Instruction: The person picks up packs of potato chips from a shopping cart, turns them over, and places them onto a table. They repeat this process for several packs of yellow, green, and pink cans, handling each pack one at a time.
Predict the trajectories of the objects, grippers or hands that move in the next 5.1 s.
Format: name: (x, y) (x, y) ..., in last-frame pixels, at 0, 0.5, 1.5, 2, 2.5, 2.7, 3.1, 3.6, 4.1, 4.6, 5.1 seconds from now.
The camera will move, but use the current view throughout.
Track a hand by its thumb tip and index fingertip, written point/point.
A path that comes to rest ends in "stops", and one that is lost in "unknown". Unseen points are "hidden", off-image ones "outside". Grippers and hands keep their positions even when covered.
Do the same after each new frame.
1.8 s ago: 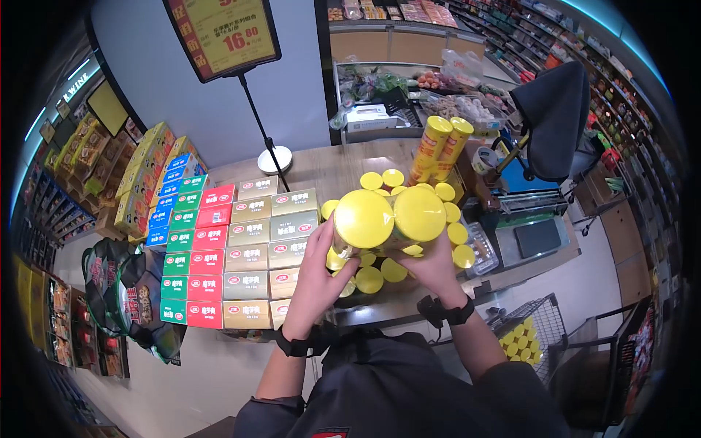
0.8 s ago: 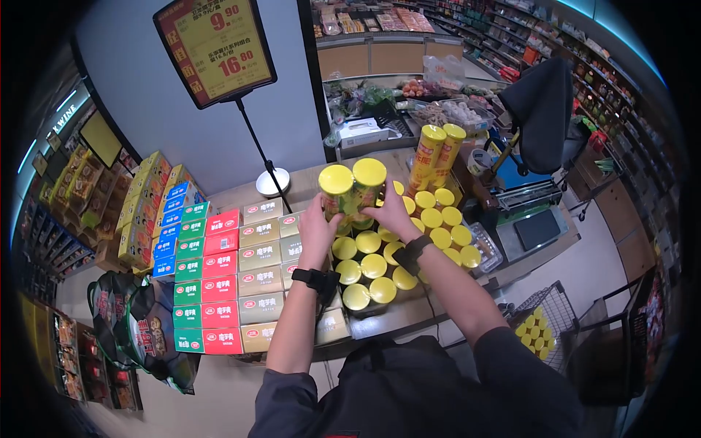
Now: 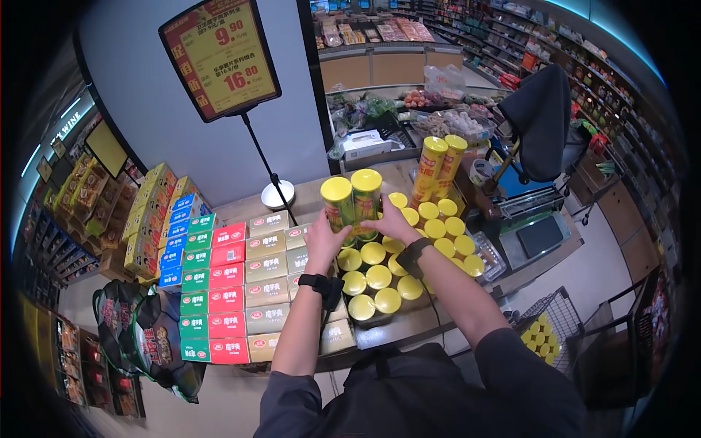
pink twin pack of chip cans: hidden hidden hidden hidden (537, 364) (537, 364) (537, 364) (538, 365) (536, 371) (563, 372) (542, 363)
left hand: (350, 229)/(329, 210) (350, 225)/(328, 210) (349, 228)/(316, 204) (460, 301)/(458, 279) (539, 326)/(543, 311) (558, 351)/(559, 338) (566, 368)/(562, 360) (539, 361)/(536, 350) (540, 370)/(540, 358) (549, 371)/(566, 357) (525, 362)/(540, 338)
right hand: (361, 225)/(376, 195) (359, 226)/(374, 197) (363, 224)/(383, 197) (461, 282)/(460, 272) (546, 330)/(545, 325) (583, 355)/(581, 353) (579, 363)/(575, 365) (547, 367)/(544, 376) (546, 366)/(538, 372) (574, 383)/(569, 383) (571, 363)/(558, 359)

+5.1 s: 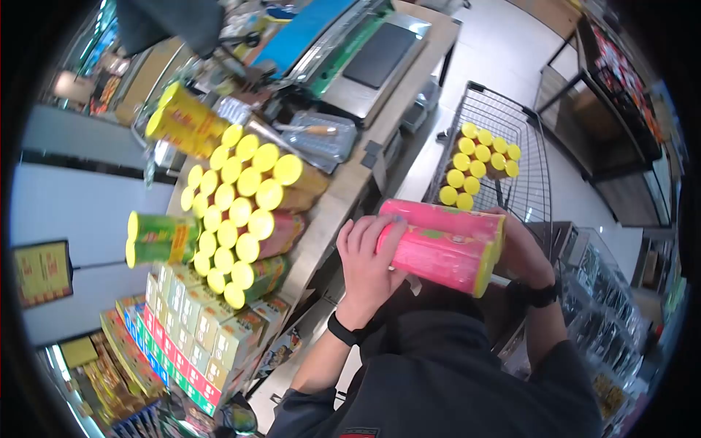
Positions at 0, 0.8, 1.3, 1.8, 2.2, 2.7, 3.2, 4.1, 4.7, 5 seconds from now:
pink twin pack of chip cans: (441, 245) (271, 313) (266, 297) (251, 278) (258, 287) (261, 287) (257, 264) (262, 293) (281, 302) (285, 298)
left hand: (410, 259)/(401, 222) (274, 346)/(255, 326) (267, 345)/(234, 339) (294, 314)/(248, 300) (270, 336)/(254, 300) (275, 344)/(260, 303) (279, 323)/(255, 314) (260, 335)/(257, 305) (288, 336)/(252, 316) (291, 333)/(254, 314)
right hand: (501, 220)/(478, 217) (283, 337)/(272, 307) (283, 315)/(273, 289) (282, 300)/(271, 276) (292, 273)/(284, 237) (294, 303)/(274, 278) (288, 303)/(274, 250) (284, 282)/(272, 258) (309, 302)/(274, 268) (314, 300)/(279, 273)

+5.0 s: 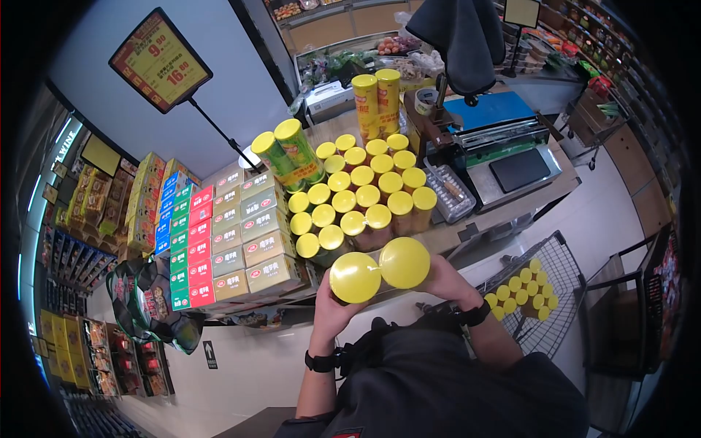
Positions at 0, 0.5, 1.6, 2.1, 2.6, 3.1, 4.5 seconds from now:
pink twin pack of chip cans: (380, 275) (380, 274) (399, 254) (381, 218) (351, 158) (345, 141) (339, 137)
left hand: (371, 300)/(352, 267) (353, 283)/(324, 252) (362, 261)/(368, 253) (373, 244)/(352, 216) (332, 175)/(316, 159) stops
right hand: (408, 289)/(398, 255) (420, 264)/(417, 224) (439, 243)/(427, 222) (401, 234)/(401, 202) (356, 161)/(358, 131) (354, 150)/(355, 129) (350, 141)/(360, 122)

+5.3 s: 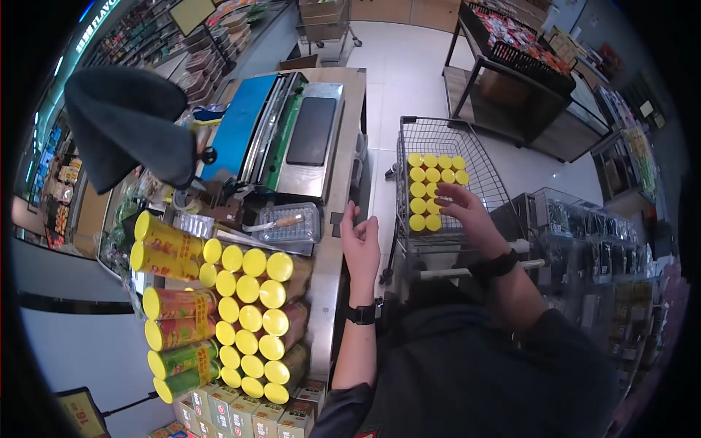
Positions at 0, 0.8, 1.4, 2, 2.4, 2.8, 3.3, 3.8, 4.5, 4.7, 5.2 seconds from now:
yellow twin pack of chip cans: (453, 178) (453, 178) (455, 179) (481, 177) (446, 192) (370, 263) (288, 339) (283, 356) (313, 349) (314, 347) (305, 334)
left hand: (373, 219)/(351, 203) (468, 167)/(460, 169) (458, 185)/(441, 171) (475, 185)/(460, 175) (452, 193)/(436, 190) (368, 279)/(353, 269) (297, 379)/(269, 379) (320, 363)/(285, 372) (337, 375)/(301, 366) (336, 371)/(300, 366) (356, 341)/(312, 357)
right hand: (446, 209)/(438, 188) (487, 162)/(485, 163) (465, 182)/(467, 171) (494, 168)/(491, 158) (471, 172)/(462, 156) (410, 281)/(388, 260) (331, 362)/(306, 336) (350, 372)/(311, 351) (372, 345)/(339, 335) (370, 340)/(339, 331) (359, 338)/(324, 306)

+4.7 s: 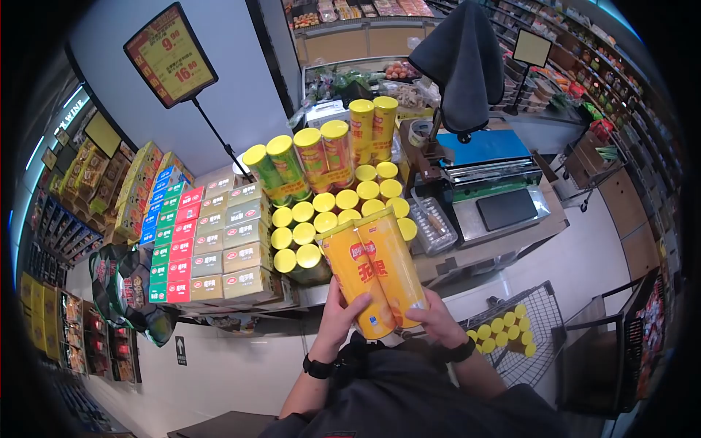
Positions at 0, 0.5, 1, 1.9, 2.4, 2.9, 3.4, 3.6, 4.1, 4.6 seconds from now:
yellow twin pack of chip cans: (372, 274) (384, 263) (382, 258) (420, 273) (420, 277) (431, 274) (440, 286) (423, 287) (372, 263) (361, 252)
left hand: (368, 295)/(353, 267) (400, 302)/(370, 272) (385, 285)/(360, 264) (402, 293)/(400, 275) (421, 307)/(402, 279) (434, 303)/(409, 275) (393, 285)/(401, 277) (386, 293)/(396, 291) (332, 279)/(331, 254) (329, 272)/(335, 246)
right hand: (407, 311)/(397, 288) (401, 304)/(414, 269) (406, 319)/(412, 284) (459, 285)/(445, 269) (445, 303)/(444, 270) (463, 295)/(459, 263) (474, 272)/(460, 260) (458, 275)/(441, 270) (411, 275)/(410, 246) (377, 270)/(383, 243)

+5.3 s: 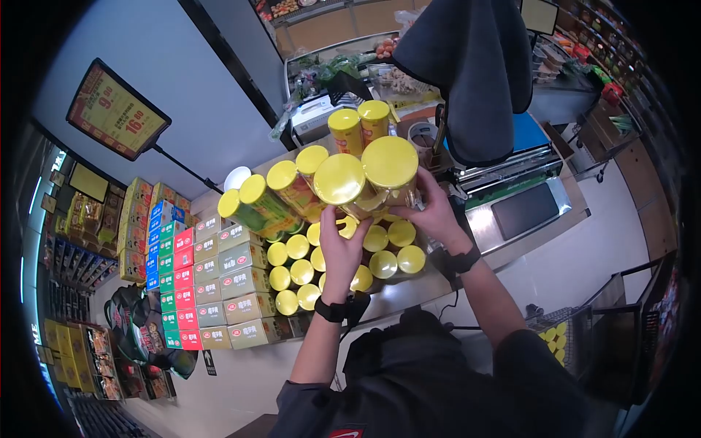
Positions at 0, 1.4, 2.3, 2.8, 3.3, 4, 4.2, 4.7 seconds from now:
yellow twin pack of chip cans: (368, 184) (368, 166) stops
left hand: (370, 222)/(342, 205) (369, 203)/(344, 179) (398, 235)/(372, 208) (433, 329)/(440, 307) (502, 397)/(517, 380) (585, 389)/(581, 388) (580, 376)/(577, 371) (557, 357)/(569, 355)
right hand: (393, 212)/(406, 164) (388, 177)/(397, 154) (418, 224)/(433, 193) (451, 357)/(461, 341) (530, 426)/(539, 418) (572, 394)/(573, 391) (558, 386)/(556, 386) (556, 371)/(568, 369)

